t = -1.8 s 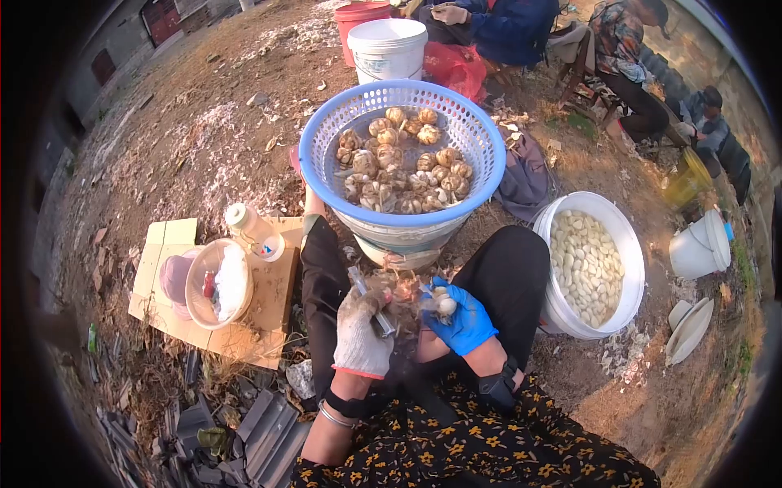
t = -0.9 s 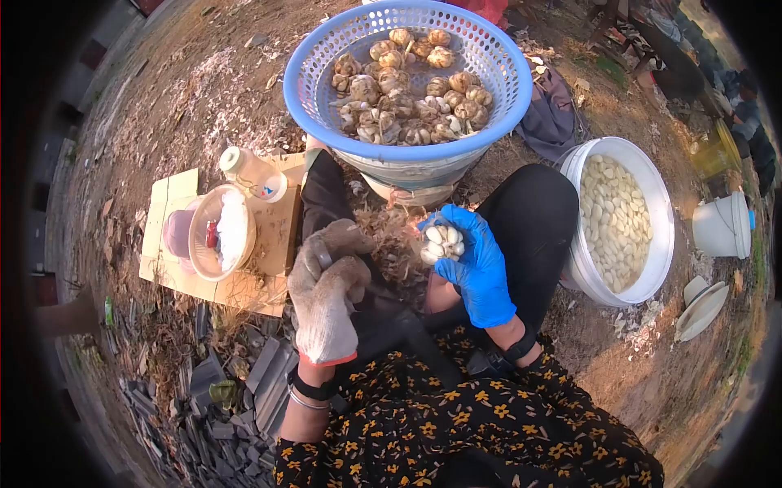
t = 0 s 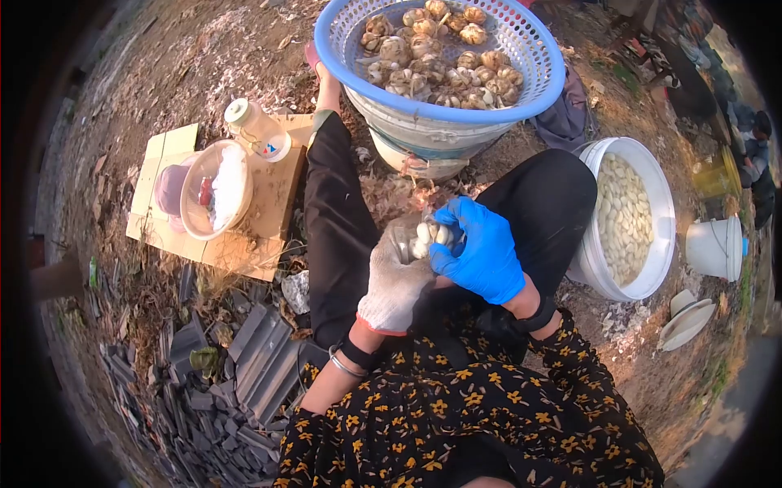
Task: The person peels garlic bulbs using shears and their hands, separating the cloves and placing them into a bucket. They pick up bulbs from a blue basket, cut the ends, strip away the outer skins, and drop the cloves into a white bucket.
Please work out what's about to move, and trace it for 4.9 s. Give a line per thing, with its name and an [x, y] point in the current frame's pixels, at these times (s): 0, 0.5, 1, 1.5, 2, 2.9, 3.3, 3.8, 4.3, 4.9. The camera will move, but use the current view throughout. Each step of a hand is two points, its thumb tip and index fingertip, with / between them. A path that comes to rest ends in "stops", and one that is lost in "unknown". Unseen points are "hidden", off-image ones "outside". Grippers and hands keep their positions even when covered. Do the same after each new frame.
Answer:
garlic bulb: [430, 238] [421, 247] [425, 251] [427, 252] [424, 259] [385, 232] [347, 237] [369, 233] [375, 255] [376, 238]
small metal shears: [402, 248] [396, 253] [396, 251] [397, 252] [400, 255] [359, 237] [332, 240] [356, 239] [357, 248] [355, 240]
left hand: [440, 257]/[426, 220] [435, 269]/[422, 228] [440, 269]/[423, 223] [445, 265]/[426, 223] [438, 277]/[430, 235] [393, 247]/[386, 225] [359, 241]/[354, 228] [390, 241]/[374, 211] [387, 262]/[385, 237] [382, 260]/[379, 217]
right hand: [435, 244]/[442, 218] [435, 243]/[438, 226] [451, 231]/[440, 223] [471, 228]/[457, 207] [434, 261]/[435, 237] [381, 170]/[360, 164] [166, 166]/[173, 147] [366, 233]/[368, 212] [384, 243]/[380, 232] [435, 192]/[402, 193]

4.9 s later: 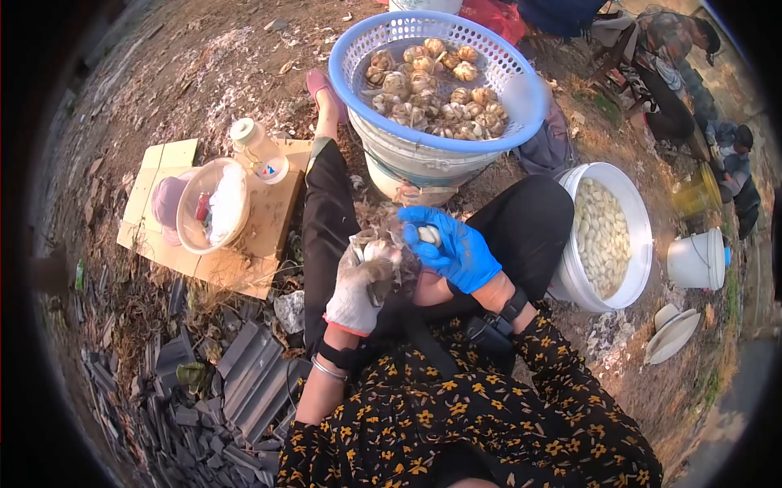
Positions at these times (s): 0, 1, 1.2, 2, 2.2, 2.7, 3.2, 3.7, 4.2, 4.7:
garlic bulb: [378, 253] [422, 264] [414, 267] [421, 269] [420, 268] [413, 270] [409, 266] [407, 260] [411, 260] [402, 258]
small metal shears: [358, 254] [389, 266] [385, 273] [404, 279] [402, 276] [392, 271] [385, 269] [386, 265] [390, 263] [381, 263]
left hand: [383, 272]/[380, 234] [437, 280]/[419, 251] [430, 287]/[414, 249] [434, 288]/[421, 248] [428, 288]/[420, 251] [425, 286]/[419, 257] [414, 278]/[413, 252] [414, 273]/[411, 249] [411, 272]/[417, 247] [414, 266]/[402, 241]
right hand: [432, 212]/[402, 213] [492, 265]/[495, 240] [428, 264]/[430, 255] [425, 275]/[429, 257] [424, 271]/[430, 259] [424, 266]/[429, 263] [429, 256]/[420, 254] [421, 258]/[419, 246] [433, 263]/[428, 247] [451, 253]/[440, 240]

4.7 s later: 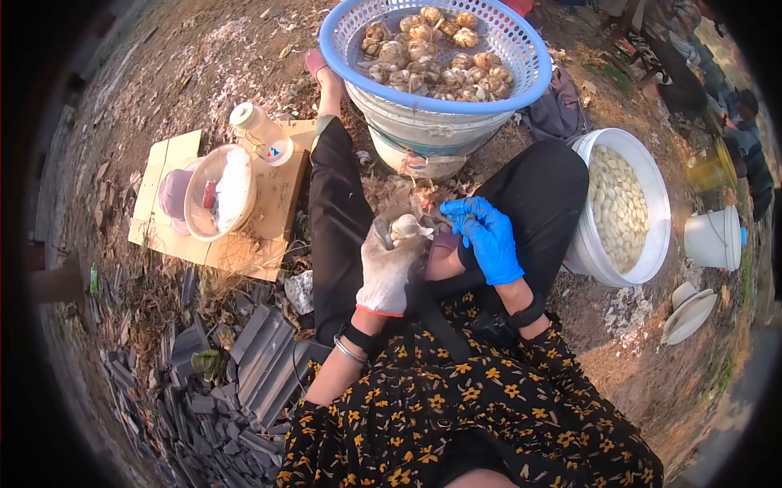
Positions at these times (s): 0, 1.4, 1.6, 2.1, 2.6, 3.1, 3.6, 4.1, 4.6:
garlic bulb: [407, 229] [418, 240] [420, 242] [419, 243] [399, 233] [402, 239] [399, 240] [410, 250] [410, 247]
peeled garlic clove: hidden [434, 229] [435, 231] [438, 234] [440, 228] [446, 237] [438, 237] [435, 245] [426, 242]
left hand: [419, 237]/[406, 212] [430, 250]/[418, 226] [432, 254]/[421, 225] [431, 258]/[424, 230] [411, 238]/[404, 217] [420, 245]/[416, 231] [415, 241]/[410, 221] [425, 252]/[426, 242] [408, 248]/[414, 234]
right hand: [458, 222]/[445, 208] [441, 213]/[426, 227] [443, 211]/[428, 222] [438, 221]/[427, 223] [448, 210]/[430, 222] [441, 225]/[427, 215] [439, 242]/[433, 206] [437, 252]/[426, 219] [431, 244]/[422, 230]

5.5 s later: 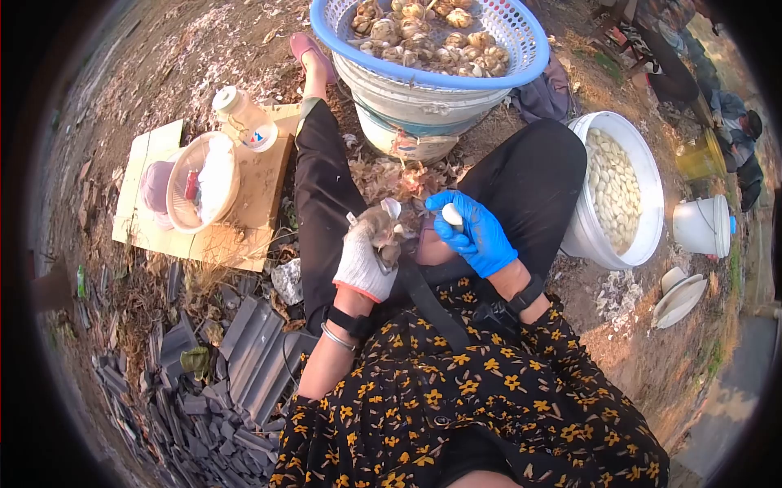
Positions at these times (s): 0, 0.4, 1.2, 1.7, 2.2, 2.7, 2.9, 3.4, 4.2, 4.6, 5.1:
garlic bulb: [390, 211] [397, 217] [414, 232] [411, 234] [412, 225] [409, 224] [411, 225] [403, 217] [387, 216] [406, 221] [399, 219]
small metal shears: [356, 223] [371, 217] [394, 235] [386, 233] [381, 229] [379, 226] [381, 226] [372, 224] [358, 221] [384, 225] [377, 223]
peeled garlic clove: [452, 216] [603, 190] hidden hidden hidden hidden hidden hidden hidden hidden hidden
left hand: [373, 215]/[382, 214] [403, 224]/[403, 208] [426, 239]/[410, 215] [426, 246]/[414, 219] [418, 237]/[408, 208] [416, 241]/[409, 214] [419, 241]/[410, 213] [411, 231]/[401, 210] [395, 224]/[388, 203] [424, 228]/[406, 208] [417, 225]/[401, 209]
right hand: [456, 198]/[432, 204] [613, 175]/[592, 169] [416, 233]/[422, 218] [420, 222]/[422, 221] [435, 207]/[420, 208] [428, 220]/[421, 209] [431, 218]/[423, 208] [431, 211]/[430, 193] [437, 206]/[426, 210] stops

